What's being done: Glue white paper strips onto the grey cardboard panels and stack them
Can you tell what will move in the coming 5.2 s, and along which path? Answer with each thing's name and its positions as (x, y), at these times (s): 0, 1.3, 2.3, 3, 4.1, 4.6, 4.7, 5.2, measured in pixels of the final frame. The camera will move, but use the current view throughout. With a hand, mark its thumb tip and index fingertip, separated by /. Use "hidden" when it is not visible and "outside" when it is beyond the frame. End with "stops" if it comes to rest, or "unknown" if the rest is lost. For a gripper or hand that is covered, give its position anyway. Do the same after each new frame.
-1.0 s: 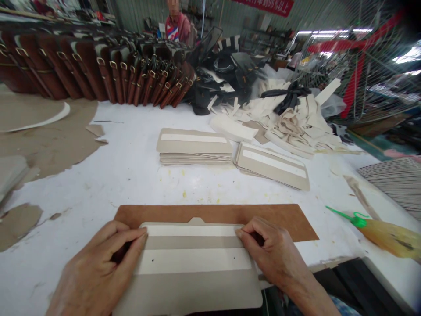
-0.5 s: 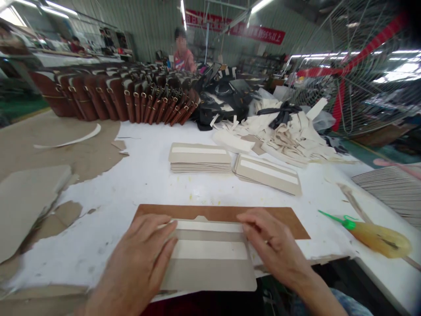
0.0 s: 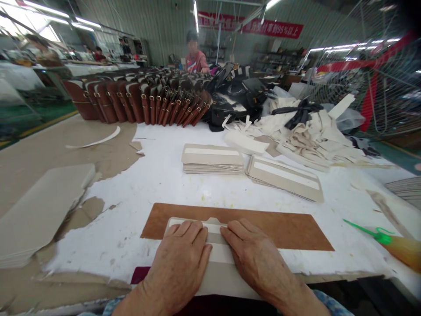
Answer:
grey cardboard panel: (212, 258) (250, 224) (290, 179) stops
white paper strip: (214, 228) (250, 197) (291, 170) stops
grey cardboard panel: (212, 154) (212, 154) (211, 154) (208, 146) (208, 254) (206, 254) stops
glue bottle with green nozzle: (405, 249) (405, 249) (405, 249) (405, 249) (405, 249) (409, 244) (414, 247) outside
right hand: (232, 243)/(223, 241) (303, 222)/(302, 202) (234, 156)/(236, 155) (233, 144)/(234, 144) (284, 255)/(281, 238) outside (416, 245)/(419, 240) outside/(414, 226)

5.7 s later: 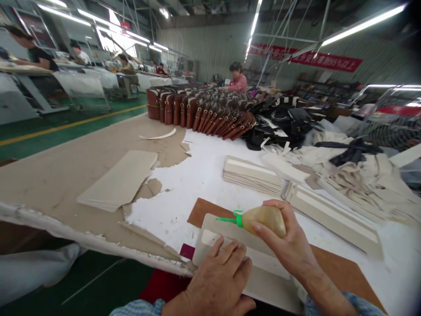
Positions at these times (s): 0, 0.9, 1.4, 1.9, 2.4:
grey cardboard panel: (247, 261) (245, 260) (243, 261) (242, 257) (239, 254)
glue bottle with green nozzle: (262, 220) (239, 210) (256, 213) (290, 225) (333, 245)
left hand: (258, 309)/(251, 262) (257, 306)/(250, 261) (257, 307)/(250, 262) (255, 302)/(252, 264) (244, 290)/(250, 260)
right hand: (253, 221)/(265, 208) (230, 210)/(237, 204) (243, 213)/(251, 207) (272, 223)/(281, 219) (310, 237)/(321, 235)

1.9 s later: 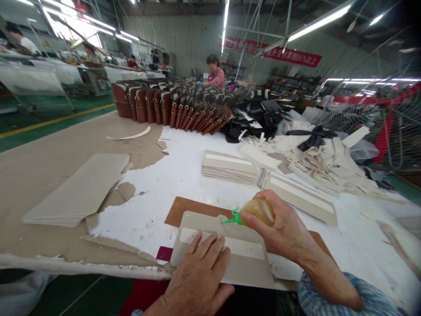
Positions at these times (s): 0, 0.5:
glue bottle with green nozzle: (257, 212) (295, 224)
left hand: (235, 289)/(231, 254) (225, 280)/(229, 251)
right hand: (244, 212)/(254, 207) (278, 219)/(287, 216)

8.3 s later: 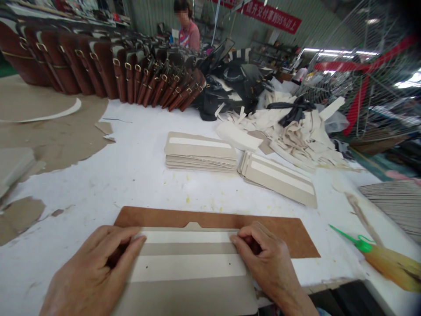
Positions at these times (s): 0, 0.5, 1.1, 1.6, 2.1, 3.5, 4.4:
grey cardboard panel: (189, 272) (190, 274) (191, 272) (187, 268) (250, 211) (283, 182) (283, 182)
white paper strip: (188, 236) (191, 237) (193, 235) (188, 232) (252, 187) (285, 173) (285, 173)
grey cardboard panel: (201, 147) (201, 147) (201, 147) (201, 147) (201, 147) (199, 145) (198, 245)
right hand: (236, 235)/(241, 247) (240, 239)/(240, 247) (214, 251)/(204, 251) (246, 269)/(241, 246) (301, 219)/(303, 196) unknown

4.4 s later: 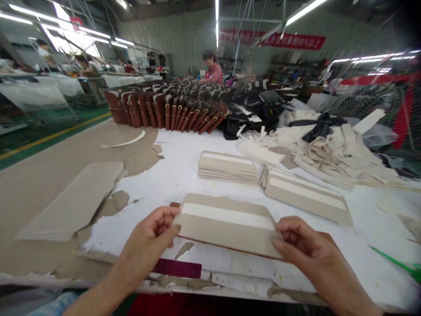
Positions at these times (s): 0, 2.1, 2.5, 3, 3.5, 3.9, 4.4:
grey cardboard panel: (227, 225) (217, 264) (220, 261) (220, 261) (220, 262) (218, 262) (217, 258)
glue bottle with green nozzle: (416, 276) (277, 231) (220, 214) (210, 211) (213, 211) (232, 215) (268, 222)
left hand: (180, 224)/(177, 214) (232, 305)/(225, 262) (235, 306)/(221, 255) (234, 304)/(221, 255) (234, 304)/(221, 256) (234, 302)/(222, 256) (224, 294)/(221, 255)
right hand: (272, 238)/(275, 231) (261, 224)/(267, 210) (213, 216)/(220, 202) (200, 214)/(205, 202) (202, 212)/(206, 203) (221, 215)/(226, 206) (254, 221)/(262, 212)

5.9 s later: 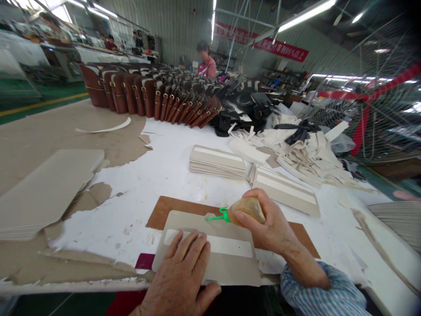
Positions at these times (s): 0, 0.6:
glue bottle with green nozzle: (246, 212) (277, 223)
right hand: (236, 211)/(243, 202) (271, 220)/(275, 213)

